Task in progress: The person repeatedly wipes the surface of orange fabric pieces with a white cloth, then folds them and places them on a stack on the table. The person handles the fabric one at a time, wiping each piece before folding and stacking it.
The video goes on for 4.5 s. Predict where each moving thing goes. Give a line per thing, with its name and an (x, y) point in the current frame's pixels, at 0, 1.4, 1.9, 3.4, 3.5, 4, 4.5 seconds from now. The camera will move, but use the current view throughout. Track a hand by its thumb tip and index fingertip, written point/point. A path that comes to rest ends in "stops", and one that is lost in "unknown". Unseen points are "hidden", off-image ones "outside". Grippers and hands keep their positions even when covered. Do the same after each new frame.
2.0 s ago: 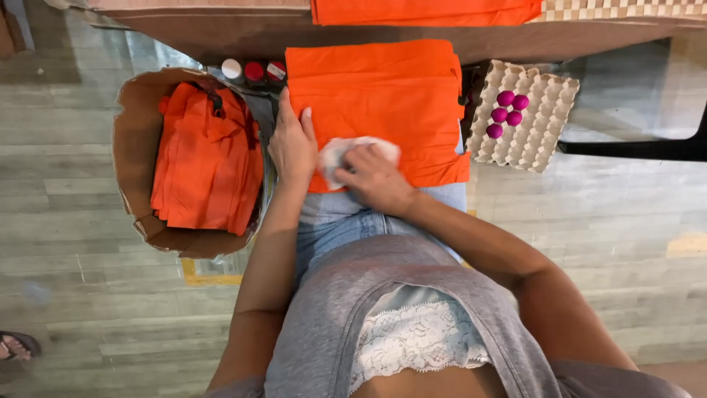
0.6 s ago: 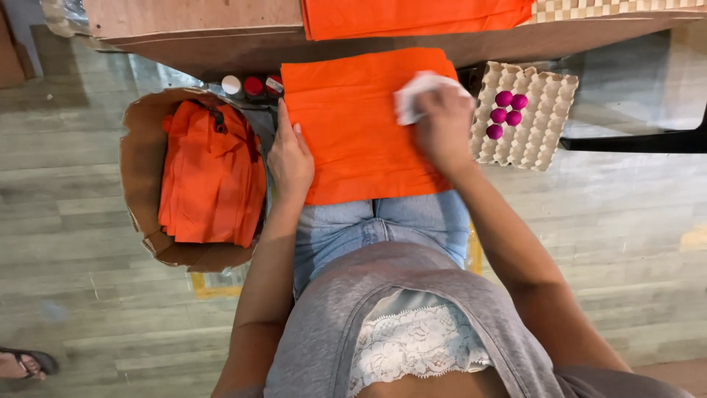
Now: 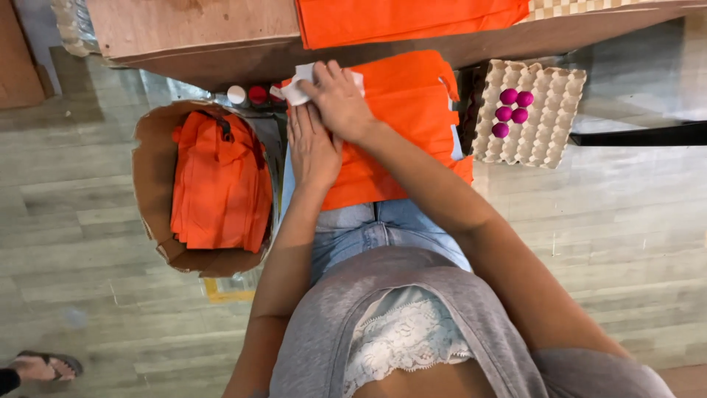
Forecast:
white cloth: (309, 84) (345, 142) (475, 166) (427, 129) (428, 128) (314, 167) (314, 166)
left hand: (338, 130)/(311, 101) (306, 139)/(306, 113) (316, 137)/(318, 116) (305, 195)/(314, 190) (306, 193)/(313, 188) (300, 188)/(304, 187) (301, 192)/(305, 187)
right hand: (309, 95)/(300, 82) (330, 171)/(324, 165) (475, 173)/(472, 167) (433, 162)/(413, 151) (428, 161)/(413, 151) (319, 198)/(320, 189) (321, 196)/(320, 190)

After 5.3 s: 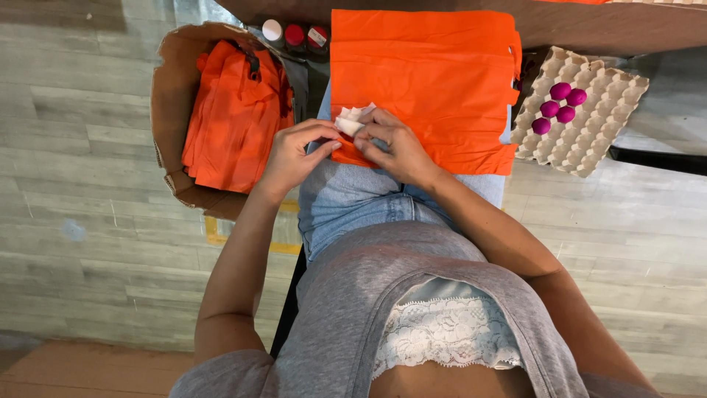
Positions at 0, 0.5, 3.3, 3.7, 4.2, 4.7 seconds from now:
white cloth: (352, 119) (351, 119) hidden outside outside outside
orange fabric bag: (421, 91) (422, 91) outside stops
left hand: (340, 142)/(339, 139) (338, 136)/(341, 134) outside outside outside outside
right hand: (354, 148)/(355, 143) (357, 143)/(354, 138) outside outside outside outside

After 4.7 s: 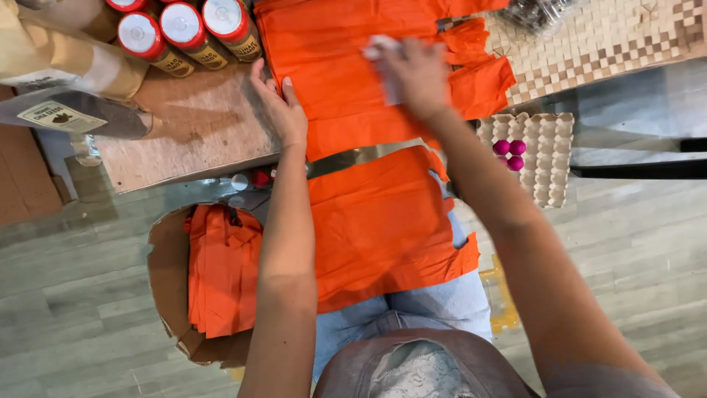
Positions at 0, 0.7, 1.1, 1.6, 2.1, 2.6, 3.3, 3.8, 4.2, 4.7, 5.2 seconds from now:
white cloth: (382, 57) (446, 169) (494, 140) (344, 100) (325, 99) (305, 98) (341, 73) (375, 10) (344, 131) (304, 285) (424, 253)
orange fabric bag: (353, 64) (359, 71) (358, 75) (391, 121) stops
left hand: (282, 79)/(263, 61) (300, 109)/(280, 83) (296, 118)/(290, 94) (325, 135)/(299, 100) (327, 137)/(295, 102) (337, 109)/(301, 78) (330, 102)/(280, 83) (336, 99)/(298, 71) (298, 105)/(280, 85) (323, 287)/(316, 286) (310, 283)/(310, 280)
right hand: (387, 73)/(377, 46) (431, 152)/(423, 135) (493, 109)/(488, 107) (359, 79)/(359, 64) (429, 80)/(422, 77) (302, 105)/(298, 76) (356, 72)/(354, 73) (373, 2)/outside unknown

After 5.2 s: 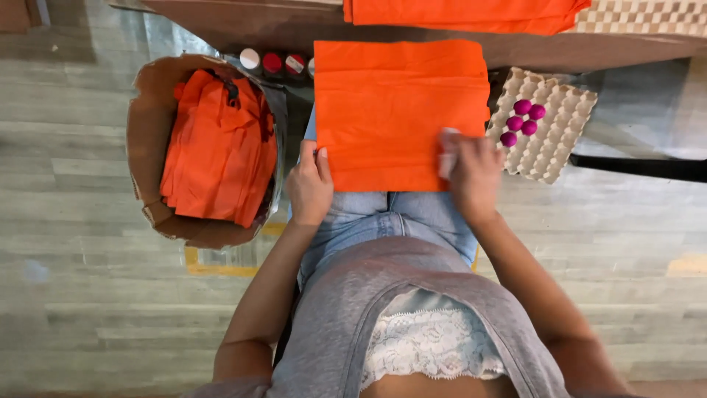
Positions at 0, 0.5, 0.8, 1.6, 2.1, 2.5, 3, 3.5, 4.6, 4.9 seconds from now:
white cloth: (447, 155) (393, 129) (321, 103) (376, 76) (474, 66) (466, 57) (455, 113) (325, 120) (400, 100) (358, 175)
left hand: (323, 151)/(321, 151) (323, 153)/(321, 153) (326, 156)/(320, 157) (366, 95)/(345, 59) (372, 96)/(350, 59) (371, 98)/(351, 58) (373, 102)/(350, 60) (376, 175)/(360, 140) (341, 168)/(316, 135) (333, 171)/(319, 136)
right hand: (452, 149)/(450, 141) (427, 129)/(425, 114) (322, 95)/(318, 89) (383, 72)/(384, 57) (473, 57)/(470, 64) (490, 62)/(488, 42) (457, 106)/(465, 102) (324, 108)/(318, 103) (427, 101)/(425, 97) (355, 174)/(351, 164)

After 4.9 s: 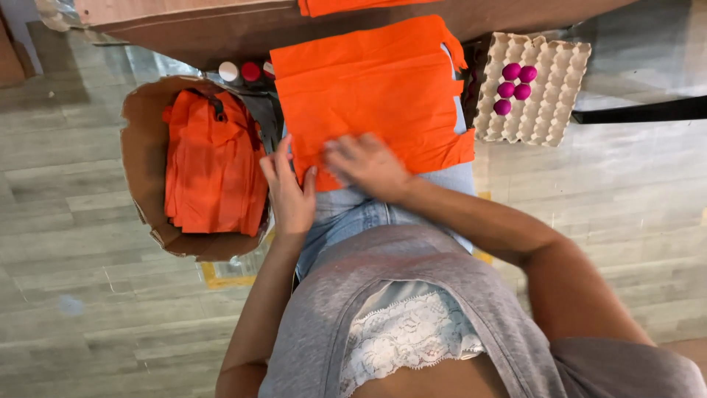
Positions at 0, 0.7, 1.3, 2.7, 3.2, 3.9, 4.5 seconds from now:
white cloth: (338, 168) (454, 106) (316, 174) (320, 173) (323, 164) (319, 171) (320, 172)
orange fabric bag: (369, 104) (368, 107) (365, 117) (370, 123) (371, 117) (369, 123) (368, 123)
left hand: (310, 168)/(289, 134) (300, 184)/(282, 155) (313, 193)/(284, 166) (311, 188)/(311, 185) (311, 190)/(302, 193) (314, 191)/(311, 191) (318, 194)/(311, 195)
right hand: (335, 168)/(328, 157) (471, 113)/(452, 108) (322, 197)/(317, 180) (322, 194)/(321, 183) (330, 176)/(326, 174) (321, 192)/(323, 186) (322, 196)/(326, 187)

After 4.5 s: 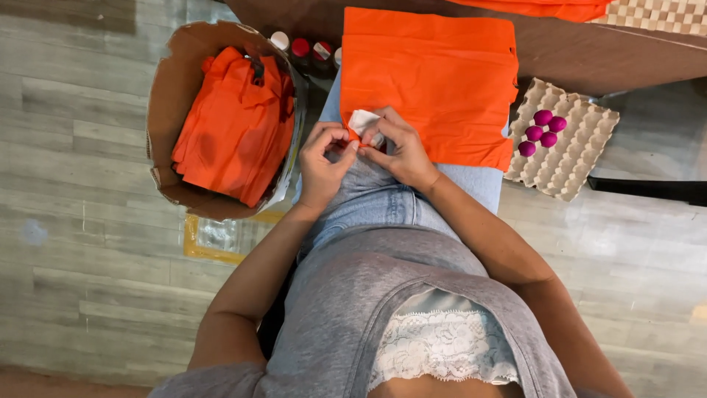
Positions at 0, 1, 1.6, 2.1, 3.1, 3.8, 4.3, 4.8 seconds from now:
white cloth: (363, 123) (365, 119) (381, 100) (429, 88) (535, 61) outside outside outside
orange fabric bag: (426, 86) (430, 86) (429, 85) (433, 88) outside outside outside outside
left hand: (356, 142)/(349, 141) (356, 141)/(357, 137) (369, 128)/(362, 99) (374, 115)/(367, 110) outside outside outside outside
right hand: (357, 149)/(364, 140) (361, 142)/(367, 135) (388, 116)/(383, 118) (385, 115)/(376, 105) (518, 89)/(529, 64) outside outside outside

